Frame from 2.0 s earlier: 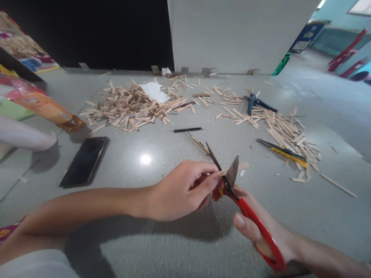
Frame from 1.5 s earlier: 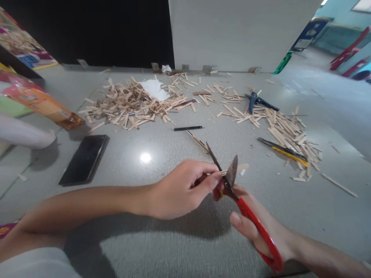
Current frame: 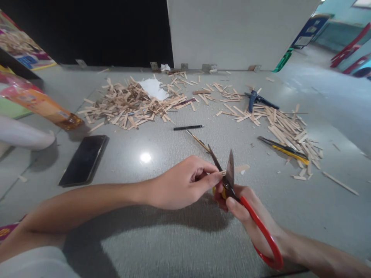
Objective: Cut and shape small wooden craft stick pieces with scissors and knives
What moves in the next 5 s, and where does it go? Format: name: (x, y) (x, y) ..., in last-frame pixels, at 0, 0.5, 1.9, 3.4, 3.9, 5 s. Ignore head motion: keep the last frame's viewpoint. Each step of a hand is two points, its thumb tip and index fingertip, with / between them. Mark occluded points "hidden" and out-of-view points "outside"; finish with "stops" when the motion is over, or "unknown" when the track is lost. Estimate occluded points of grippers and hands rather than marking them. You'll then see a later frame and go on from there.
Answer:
wooden craft stick with dark markings: (224, 173) (223, 171) (223, 165) (225, 174) (224, 172) (219, 137)
left hand: (241, 186)/(219, 199) (236, 183)/(219, 196) (222, 166)/(217, 189) (227, 179)/(220, 202) (232, 179)/(224, 200) (209, 144)/(206, 165)
right hand: (222, 196)/(222, 208) (220, 194)/(225, 210) (234, 209)/(209, 198) (227, 197)/(219, 207) (222, 196)/(225, 210) (232, 199)/(216, 205)

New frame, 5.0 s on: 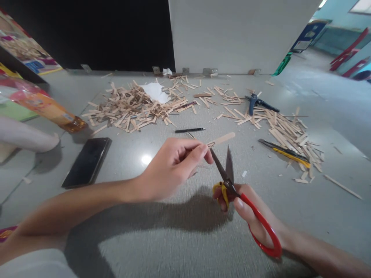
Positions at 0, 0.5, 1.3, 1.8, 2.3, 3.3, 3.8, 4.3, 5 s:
wooden craft stick with dark markings: (220, 140) (224, 140) (223, 141) (218, 140) (209, 143) (199, 156) (203, 154) (201, 158) (207, 144)
left hand: (211, 146)/(208, 167) (213, 150)/(211, 171) (209, 150)/(210, 172) (206, 151)/(207, 168) (200, 150)/(195, 169) (190, 159)/(179, 173) (194, 158)/(212, 161) (191, 158)/(202, 169) (200, 149)/(212, 154)
right hand: (233, 201)/(217, 208) (223, 203)/(230, 214) (220, 197)/(241, 214) (222, 193)/(245, 211) (215, 198)/(244, 218) (218, 199)/(243, 227) (214, 195)/(244, 208) (215, 196)/(244, 226) (220, 199)/(240, 215)

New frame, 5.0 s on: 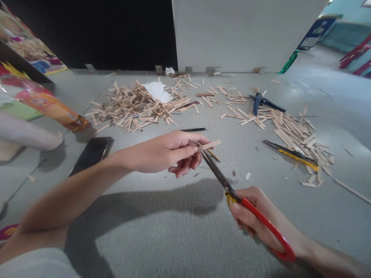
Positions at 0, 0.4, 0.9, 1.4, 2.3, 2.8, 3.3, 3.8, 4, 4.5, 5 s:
wooden craft stick with dark markings: (210, 145) (212, 146) (212, 146) (207, 152) (204, 140) (206, 145) (207, 148) (208, 151) stops
left hand: (203, 151)/(215, 156) (205, 153)/(217, 157) (203, 155)/(217, 153) (193, 157)/(210, 158) (202, 147)/(209, 157) (206, 157)/(218, 157) (204, 162)/(219, 161) (206, 165)/(220, 162) (204, 162)/(215, 166) (203, 163)/(212, 167) (204, 162)/(215, 165)
right hand: (222, 203)/(244, 221) (218, 202)/(247, 222) (217, 201)/(247, 222) (219, 198)/(245, 230) (227, 195)/(240, 224) (223, 209)/(246, 224) (217, 206)/(245, 223) (216, 205)/(246, 221) (216, 201)/(246, 223) (228, 201)/(240, 220) (215, 201)/(244, 223)

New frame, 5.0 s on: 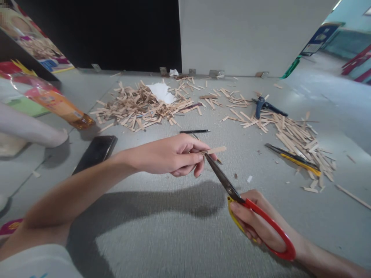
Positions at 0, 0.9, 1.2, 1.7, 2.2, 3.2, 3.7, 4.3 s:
left hand: (208, 164)/(218, 167) (200, 162)/(210, 168) (203, 155)/(205, 167) (203, 159)/(214, 170) (205, 159)/(218, 167) (201, 159)/(209, 166) (206, 154)/(212, 162) (206, 156)/(214, 163)
right hand: (218, 202)/(246, 226) (227, 200)/(251, 230) (226, 200)/(249, 228) (230, 206)/(247, 231) (233, 206)/(242, 224) (222, 202)/(250, 229) (228, 206)/(249, 218) (229, 209)/(249, 219)

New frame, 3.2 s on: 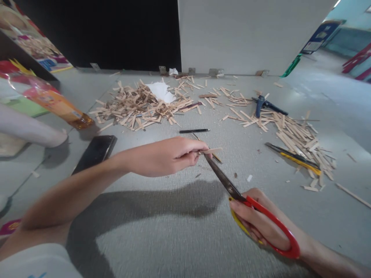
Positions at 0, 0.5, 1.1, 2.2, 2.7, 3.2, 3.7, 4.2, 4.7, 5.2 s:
right hand: (222, 201)/(250, 229) (227, 205)/(249, 218) (228, 208)/(249, 218) (219, 202)/(247, 218) (218, 203)/(247, 220) (217, 204)/(247, 219) (218, 203)/(249, 231) (221, 200)/(247, 232) (224, 199)/(243, 225) (217, 197)/(242, 224)

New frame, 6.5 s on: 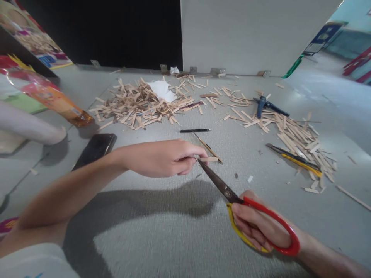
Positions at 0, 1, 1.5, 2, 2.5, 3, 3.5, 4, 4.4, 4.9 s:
scissors with red and yellow handles: (234, 198) (234, 186) (235, 188) (236, 193) (239, 195) (240, 196) (242, 196) (244, 195) (243, 195) (241, 192)
wooden craft stick with dark markings: (208, 159) (204, 148) (203, 149) (207, 147) (215, 146) (214, 145) stops
left hand: (196, 165)/(206, 171) (197, 148)/(201, 157) (200, 150)/(202, 160) (201, 155)/(208, 161) (207, 154)/(217, 155) (208, 154)/(218, 155) (210, 158)/(216, 154) (211, 159)/(215, 156) (214, 161)/(217, 156) (211, 156)/(215, 154)
right hand: (223, 202)/(248, 233) (229, 188)/(243, 219) (229, 191)/(242, 221) (241, 200)/(242, 225) (243, 198)/(246, 233) (244, 193)/(250, 235) (244, 187)/(258, 235) (247, 182)/(265, 236) (246, 183)/(267, 235) (242, 184)/(261, 228)

